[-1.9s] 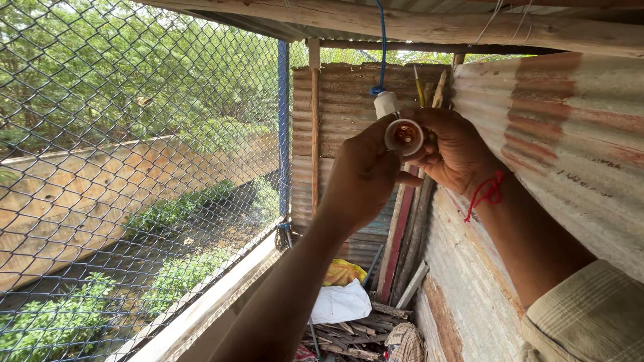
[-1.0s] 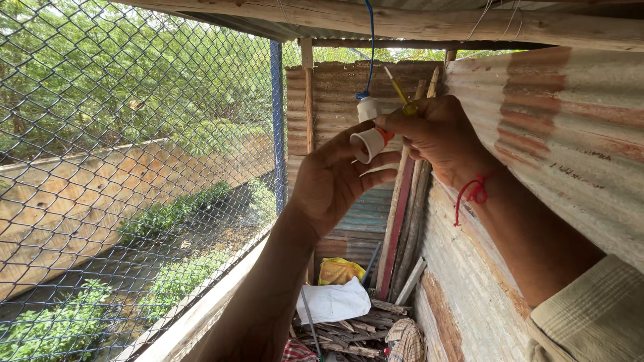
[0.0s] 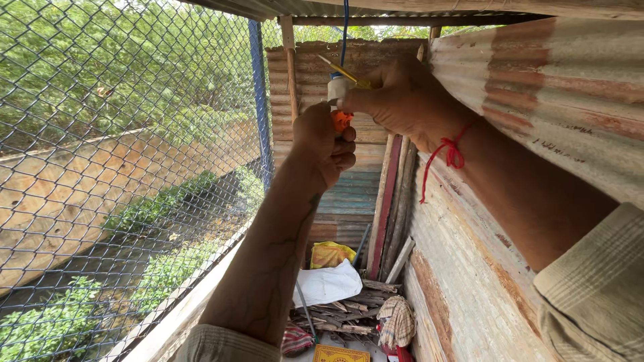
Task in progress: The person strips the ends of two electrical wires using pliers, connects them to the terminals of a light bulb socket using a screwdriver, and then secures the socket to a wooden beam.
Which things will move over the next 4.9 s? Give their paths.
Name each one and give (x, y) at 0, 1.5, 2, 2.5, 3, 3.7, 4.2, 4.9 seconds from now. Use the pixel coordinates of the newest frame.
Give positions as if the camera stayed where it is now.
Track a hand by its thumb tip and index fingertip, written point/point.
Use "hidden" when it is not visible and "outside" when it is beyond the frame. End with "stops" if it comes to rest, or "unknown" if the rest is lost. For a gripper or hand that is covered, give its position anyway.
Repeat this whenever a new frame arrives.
yellow screwdriver: (357, 82) (426, 113) (426, 118) (436, 114) (434, 100) (419, 70) (415, 74) (407, 66)
white and orange bulb socket: (339, 121) (359, 115) (360, 118) (363, 116) (367, 115) (370, 112) (370, 112) (361, 109)
white socket cap: (339, 89) (350, 74) (347, 76) (347, 75) (351, 73) (360, 75) (357, 79) (352, 75)
blue electrical wire: (345, 36) (367, 1) (365, 4) (363, 4) (367, 4) (372, 9) (372, 14) (365, 11)
left hand: (331, 111)/(346, 117) (372, 98)/(366, 105) (370, 101)/(364, 106) (371, 100)/(366, 104) (372, 99)/(373, 106) (358, 87)/(373, 103) (349, 90)/(368, 113) (354, 83)/(364, 106)
right hand: (343, 103)/(365, 114) (407, 135)/(421, 111) (405, 137)/(425, 117) (416, 121)/(418, 104) (425, 120)/(421, 98) (385, 97)/(389, 101) (379, 100)/(383, 112) (369, 91)/(382, 98)

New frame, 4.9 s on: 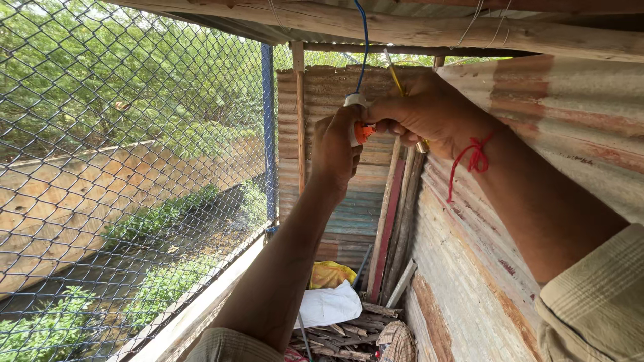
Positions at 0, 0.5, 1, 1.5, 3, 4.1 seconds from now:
yellow screwdriver: (401, 95) (395, 94) (400, 93) (418, 115) (430, 103) (421, 117)
left hand: (354, 108)/(362, 129) (350, 116)/(352, 134) (371, 98)/(360, 128) (365, 101)/(377, 122) (363, 101)/(367, 117) (360, 101)/(366, 119)
right hand: (367, 116)/(379, 122) (364, 118)/(378, 127) (369, 113)/(379, 111) (432, 152)/(415, 136) (409, 123)/(417, 99) (404, 129)/(430, 124)

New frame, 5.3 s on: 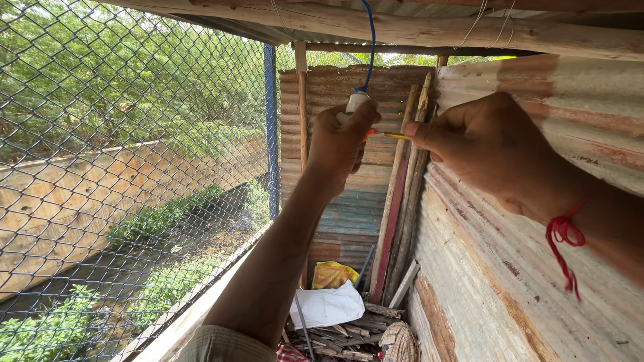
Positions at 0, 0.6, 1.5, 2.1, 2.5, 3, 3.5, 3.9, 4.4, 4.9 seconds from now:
yellow screwdriver: (401, 136) (396, 135) (405, 138) (411, 144) (396, 143) (394, 142) (396, 143) (392, 142) (386, 151) (397, 134)
white and orange bulb socket: (366, 132) (365, 131) (364, 135) (361, 137) (361, 138) (364, 135) (361, 136) (360, 137) (359, 144) (354, 141)
white socket cap: (358, 103) (358, 104) (356, 108) (356, 106) (355, 107) (358, 105) (357, 103) (355, 108) (353, 117) (350, 118)
blue electrical wire: (373, 46) (375, 51) (370, 46) (371, 46) (374, 49) (376, 39) (376, 42) (380, 46) (367, 43) (359, 40)
left hand: (374, 105)/(377, 126) (374, 104)/(375, 124) (369, 108)/(377, 129) (369, 106)/(376, 130) (369, 107)/(372, 131) (372, 111)/(368, 136) (370, 109)/(367, 134) (369, 109)/(363, 135) (368, 113)/(364, 141) (330, 107)/(362, 145)
right hand: (421, 147)/(440, 161) (408, 137)/(419, 153) (410, 160)/(417, 131) (409, 164)/(413, 136) (428, 153)/(413, 132) (406, 158)/(418, 138) (400, 164)/(419, 153) (405, 163)/(410, 147) (397, 148)/(416, 167) (350, 111)/(367, 128)

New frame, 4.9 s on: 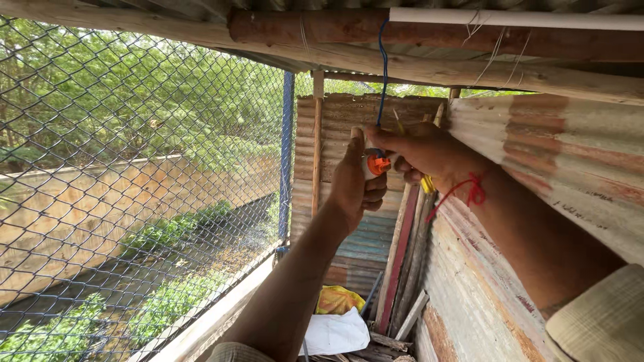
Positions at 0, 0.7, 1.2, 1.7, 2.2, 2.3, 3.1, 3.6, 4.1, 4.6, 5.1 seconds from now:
yellow screwdriver: (417, 161) (437, 147) (433, 149) (415, 161) (404, 147) (405, 148) (403, 155) (402, 127) (406, 143) (417, 155) (408, 154)
white and orange bulb socket: (374, 165) (386, 162) (376, 170) (370, 181) (365, 175) (361, 171) (349, 163) (346, 147) (346, 152) (349, 148) (347, 144)
white socket cap: (372, 143) (394, 139) (392, 137) (378, 162) (369, 158) (366, 155) (357, 149) (356, 139) (359, 145) (361, 140) (360, 138)
blue electrical wire: (385, 73) (399, 69) (397, 79) (395, 90) (386, 84) (387, 83) (383, 82) (398, 77) (395, 80) (393, 77) (393, 74)
left hand: (354, 132)/(382, 169) (395, 160)/(394, 158) (376, 176)/(385, 157) (358, 167)/(367, 172) (354, 160)/(371, 176) (346, 156)/(365, 172) (330, 147)/(348, 171) (324, 135)/(348, 154) (325, 134)/(349, 162) (335, 132)/(346, 158) (334, 127)/(343, 149)
right hand: (373, 136)/(387, 153) (396, 129)/(411, 142) (392, 129)/(400, 140) (382, 157)/(378, 162) (369, 148)/(372, 157) (367, 147)/(364, 150) (359, 144)/(357, 144) (356, 126)/(376, 158) (366, 146)/(372, 158) (374, 132)/(374, 148) (368, 134)/(367, 138)

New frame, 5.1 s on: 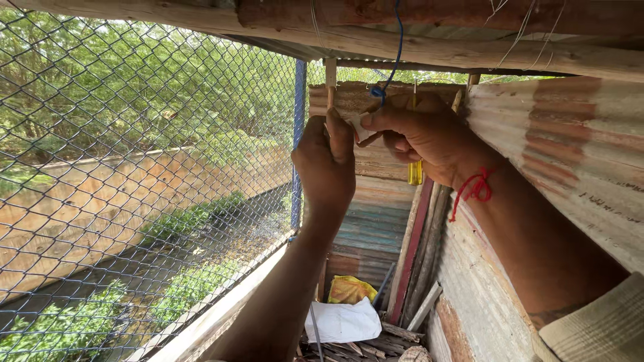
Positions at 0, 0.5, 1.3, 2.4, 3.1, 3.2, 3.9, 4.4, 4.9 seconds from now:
yellow screwdriver: (415, 141) (410, 139) (414, 153) (417, 160) (412, 170) (412, 171) (409, 175) (413, 190) (407, 187)
white and orange bulb socket: (350, 131) (343, 125) (350, 111) (347, 108) (342, 117) (342, 117) (358, 140) (355, 161) (355, 166)
white socket cap: (363, 125) (357, 120) (365, 106) (363, 106) (369, 112) (367, 114) (373, 134) (356, 143) (356, 148)
blue electrical wire: (399, 54) (395, 55) (405, 43) (404, 34) (398, 38) (399, 40) (396, 59) (390, 57) (386, 61)
left hand: (335, 113)/(346, 137) (320, 103)/(345, 131) (332, 87)/(341, 106) (334, 87)/(335, 103) (348, 97)/(341, 113) (344, 97)/(341, 115) (352, 122)/(346, 132) (343, 140)/(363, 163) (340, 146)/(361, 170)
right hand: (372, 120)/(371, 125) (367, 121)/(365, 122) (370, 85)/(373, 117) (371, 74)/(379, 119) (371, 95)/(371, 127) (376, 100)/(376, 125) (372, 118)/(378, 141) (358, 133)/(353, 150) (362, 139)/(356, 152)

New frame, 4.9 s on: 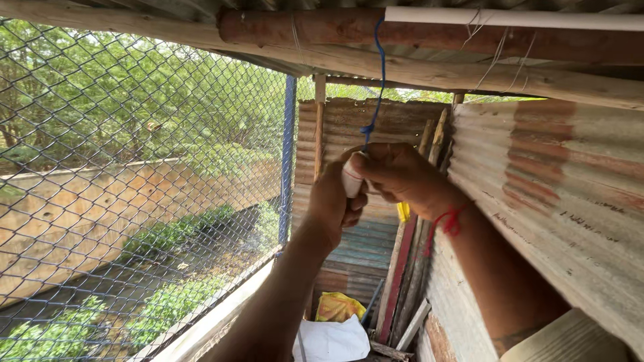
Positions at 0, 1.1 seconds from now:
left hand: (337, 163)/(357, 187) (349, 159)/(363, 180)
right hand: (358, 158)/(353, 170) (360, 157)/(346, 152)

